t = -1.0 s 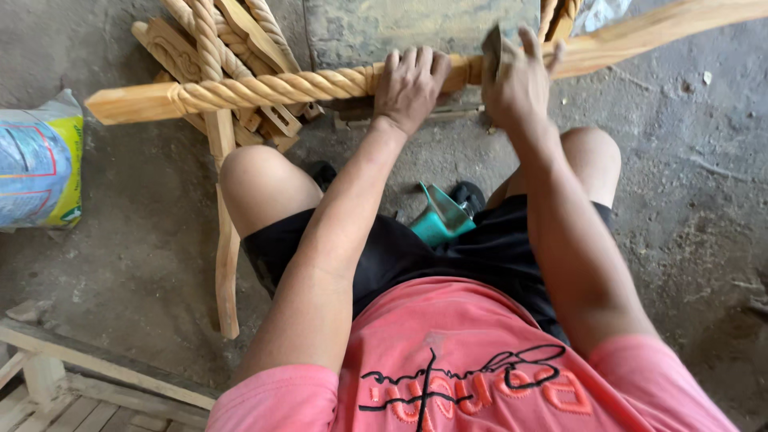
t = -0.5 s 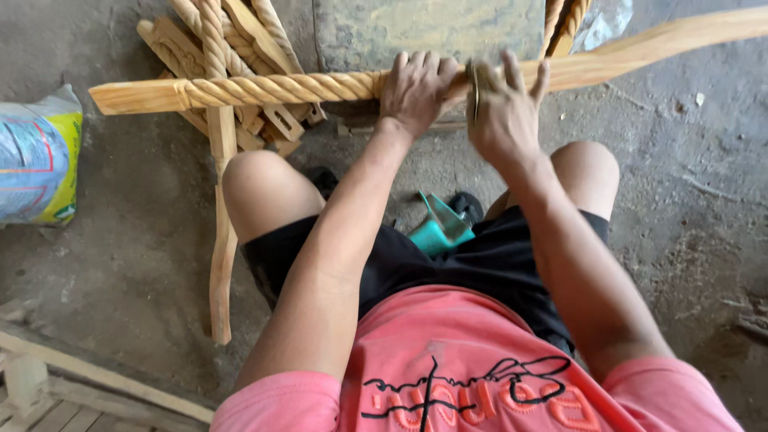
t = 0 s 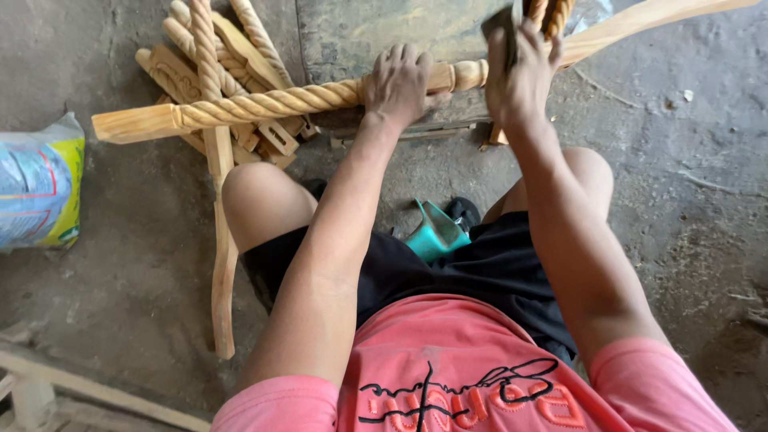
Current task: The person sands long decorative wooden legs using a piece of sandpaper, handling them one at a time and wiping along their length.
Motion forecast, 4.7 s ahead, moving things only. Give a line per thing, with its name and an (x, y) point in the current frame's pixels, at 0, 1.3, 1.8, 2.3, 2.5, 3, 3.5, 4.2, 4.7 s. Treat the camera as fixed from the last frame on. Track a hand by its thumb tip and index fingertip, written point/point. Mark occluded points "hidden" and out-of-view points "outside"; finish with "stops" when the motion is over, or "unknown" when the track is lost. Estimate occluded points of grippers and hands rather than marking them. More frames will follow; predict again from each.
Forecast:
long spiral-carved wooden leg: (426, 80) (412, 78) (404, 74) (410, 74) (413, 79) (408, 75) (405, 74) (424, 81) (405, 78)
dark folded sandpaper: (502, 34) (461, 72) (457, 42) (462, 62) (488, 41) (469, 64) (483, 44) (513, 111) (536, 66)
left hand: (448, 86)/(422, 57) (433, 80)/(422, 48) (436, 83)/(422, 48) (423, 74)/(421, 46) (431, 91)/(424, 54) (421, 76)/(419, 48) (421, 89)/(420, 53) (437, 95)/(418, 56) (403, 96)/(395, 56)
right hand: (501, 36)/(487, 31) (458, 80)/(464, 59) (454, 51)/(456, 40) (457, 76)/(460, 49) (486, 47)/(488, 36) (467, 70)/(474, 39) (482, 54)/(483, 31) (506, 112)/(510, 95) (532, 73)/(536, 58)

